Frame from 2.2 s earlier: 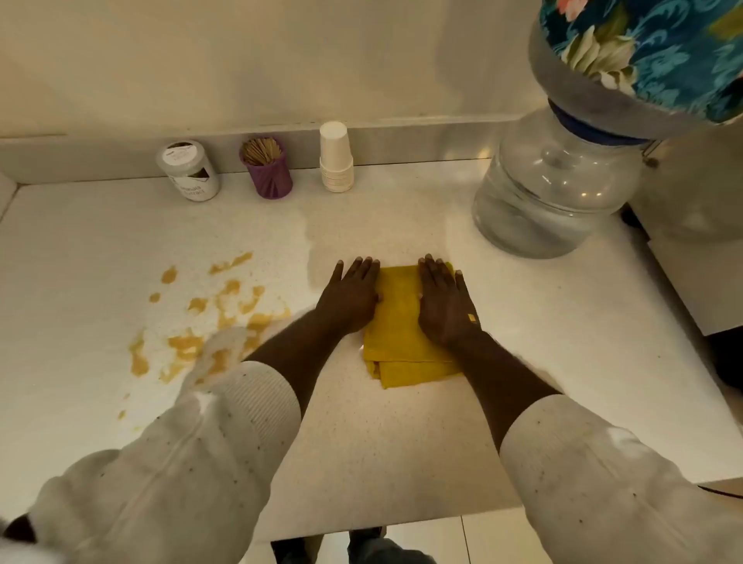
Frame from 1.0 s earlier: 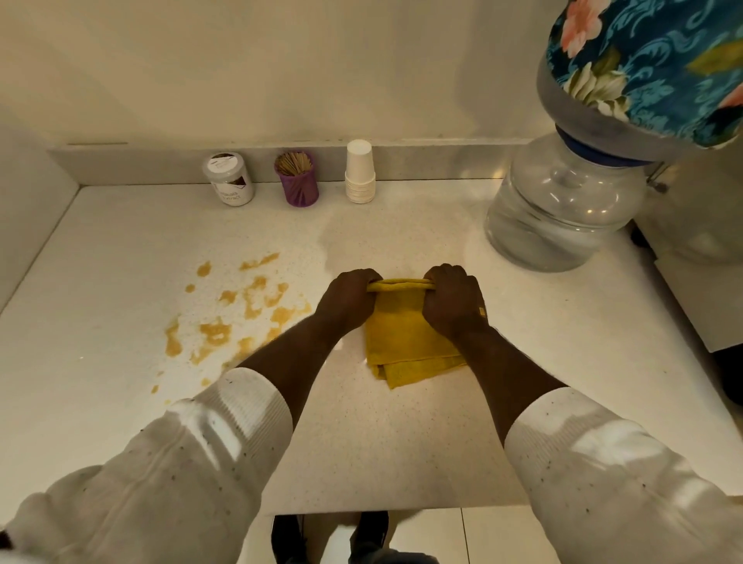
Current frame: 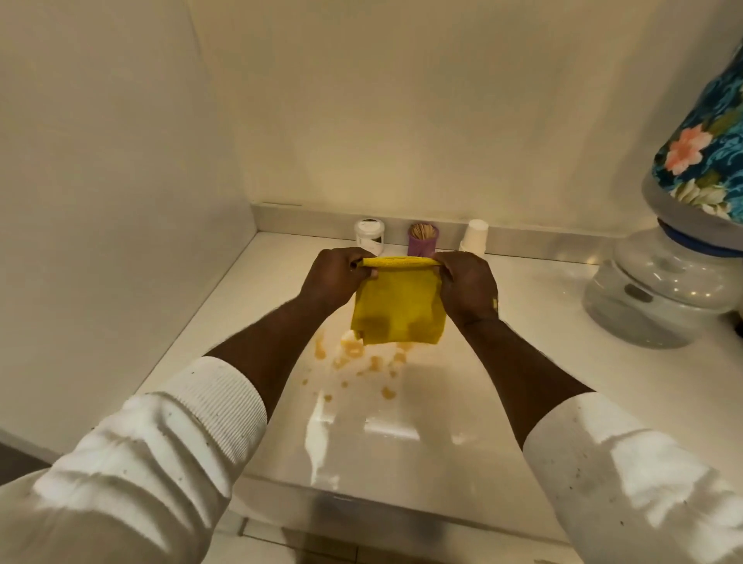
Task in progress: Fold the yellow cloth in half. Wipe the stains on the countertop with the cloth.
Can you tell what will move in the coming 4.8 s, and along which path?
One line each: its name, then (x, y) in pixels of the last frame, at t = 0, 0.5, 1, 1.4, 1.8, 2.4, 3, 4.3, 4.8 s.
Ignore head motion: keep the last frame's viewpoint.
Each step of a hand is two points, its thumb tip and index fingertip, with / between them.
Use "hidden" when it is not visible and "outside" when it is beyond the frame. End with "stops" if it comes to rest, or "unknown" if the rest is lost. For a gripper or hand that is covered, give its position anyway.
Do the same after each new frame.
yellow cloth: (399, 300) (346, 300) (367, 310) (376, 308) (377, 310) (372, 312) (368, 311) (350, 362) (339, 373)
left hand: (371, 272)/(376, 267) (328, 276)/(331, 272) (347, 284)/(348, 274) (363, 297)/(356, 273) (365, 310)/(358, 286) (325, 302)/(315, 280) (315, 306)/(309, 286) (292, 346)/(292, 322) (294, 344)/(290, 321)
right hand: (441, 269)/(438, 258) (394, 285)/(390, 273) (404, 293)/(402, 281) (398, 304)/(406, 285) (381, 315)/(398, 292) (351, 305)/(375, 283) (346, 303)/(369, 285) (325, 355)/(344, 328) (309, 366)/(336, 336)

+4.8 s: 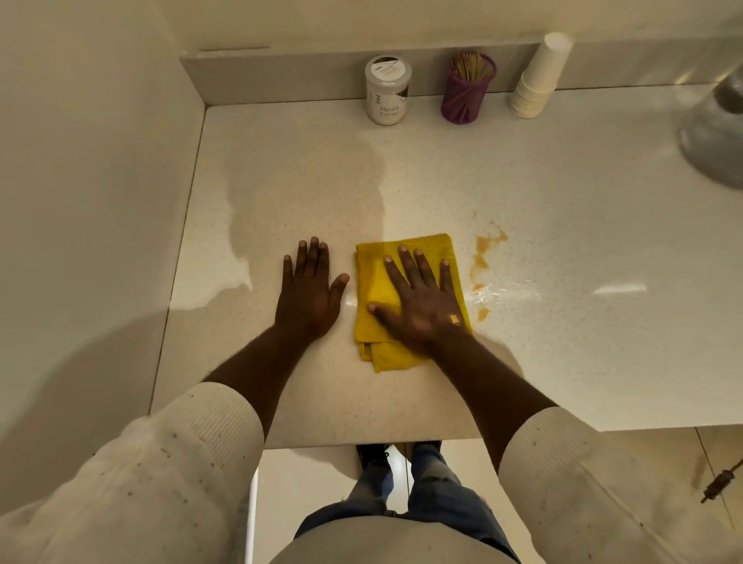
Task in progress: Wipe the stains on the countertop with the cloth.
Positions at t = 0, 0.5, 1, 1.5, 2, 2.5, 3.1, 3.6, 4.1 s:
yellow cloth: (409, 300) (484, 281) (487, 250) (468, 213) (422, 196) (393, 259) (465, 303) (520, 273) (484, 247)
left hand: (342, 277)/(321, 244) (342, 276)/(320, 242) (362, 253)/(341, 218) (386, 234)/(363, 201) (391, 227)/(359, 196) (381, 240)/(352, 207) (389, 283)/(361, 241) (407, 272)/(381, 232) (416, 233)/(386, 201)
right hand: (372, 302)/(392, 254) (449, 275)/(477, 237) (453, 244)/(480, 208) (433, 206)/(458, 172) (388, 196)/(409, 160) (360, 270)/(373, 220) (433, 299)/(459, 256) (487, 267)/(516, 232) (455, 240)/(472, 201)

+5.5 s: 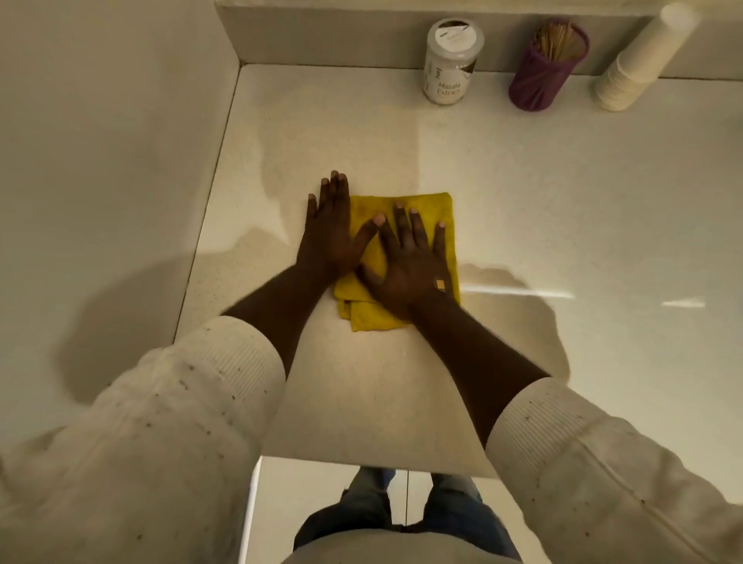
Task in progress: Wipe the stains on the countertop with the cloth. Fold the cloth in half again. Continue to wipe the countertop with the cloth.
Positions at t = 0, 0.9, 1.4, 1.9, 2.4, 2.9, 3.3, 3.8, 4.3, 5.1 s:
yellow cloth: (397, 259) (456, 356) (463, 321) (503, 213) (485, 302) (470, 313) (438, 299) (425, 336) (456, 364) (553, 344)
left hand: (377, 223)/(342, 184) (421, 299)/(419, 286) (418, 256)/(426, 249) (451, 232)/(457, 214) (466, 347)/(448, 320) (423, 310)/(403, 257) (363, 301)/(343, 252) (390, 315)/(368, 262) (403, 356)/(373, 302) (455, 359)/(422, 299)
right hand: (361, 265)/(386, 218) (502, 300)/(495, 265) (530, 260)/(509, 240) (564, 240)/(552, 230) (519, 328)/(513, 334) (446, 320)/(473, 269) (404, 309)/(434, 254) (398, 345)/(425, 293) (421, 380)/(448, 325) (519, 352)/(547, 304)

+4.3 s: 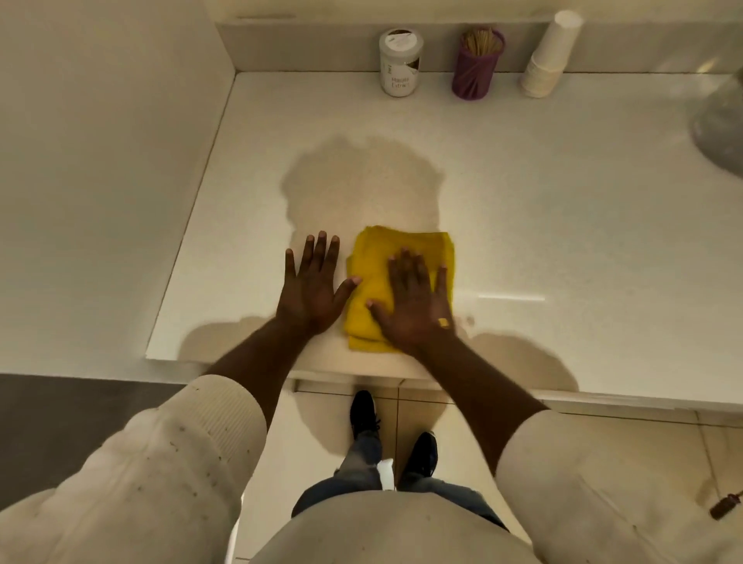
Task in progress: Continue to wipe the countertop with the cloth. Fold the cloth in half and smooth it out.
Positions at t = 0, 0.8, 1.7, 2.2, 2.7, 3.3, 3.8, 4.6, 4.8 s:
yellow cloth: (401, 288) (482, 271) (478, 205) (381, 166) (308, 257) (364, 305) (366, 309) (429, 219) (464, 192)
left hand: (355, 278)/(332, 239) (394, 275)/(371, 235) (366, 193)/(351, 162) (347, 164)/(330, 139) (302, 199)/(281, 170) (358, 250)/(352, 228) (359, 246)/(355, 247) (388, 180)/(386, 160) (427, 153)/(426, 129)
right hand: (371, 299)/(394, 258) (452, 276)/(477, 241) (448, 202)/(478, 176) (352, 170)/(371, 143) (283, 278)/(288, 234) (384, 274)/(388, 247) (377, 252)/(381, 227) (476, 184)/(479, 170) (525, 164)/(541, 138)

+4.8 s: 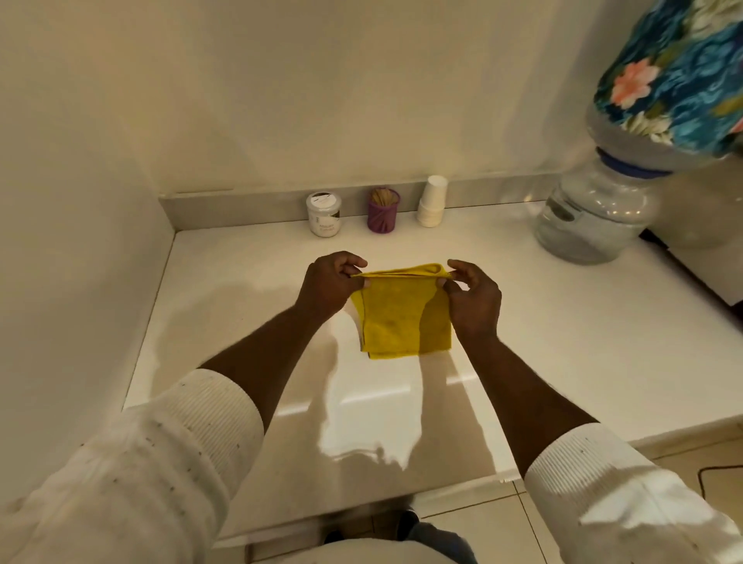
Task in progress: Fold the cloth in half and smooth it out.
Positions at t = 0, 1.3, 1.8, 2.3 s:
yellow cloth: (404, 310) (513, 273) (501, 280) (495, 283)
left hand: (369, 286)/(364, 268) (479, 249)/(475, 238) (480, 258)/(468, 245) (492, 292)/(471, 265)
right hand: (443, 284)/(448, 266) (540, 243)/(539, 232) (516, 261)/(517, 245) (495, 288)/(499, 263)

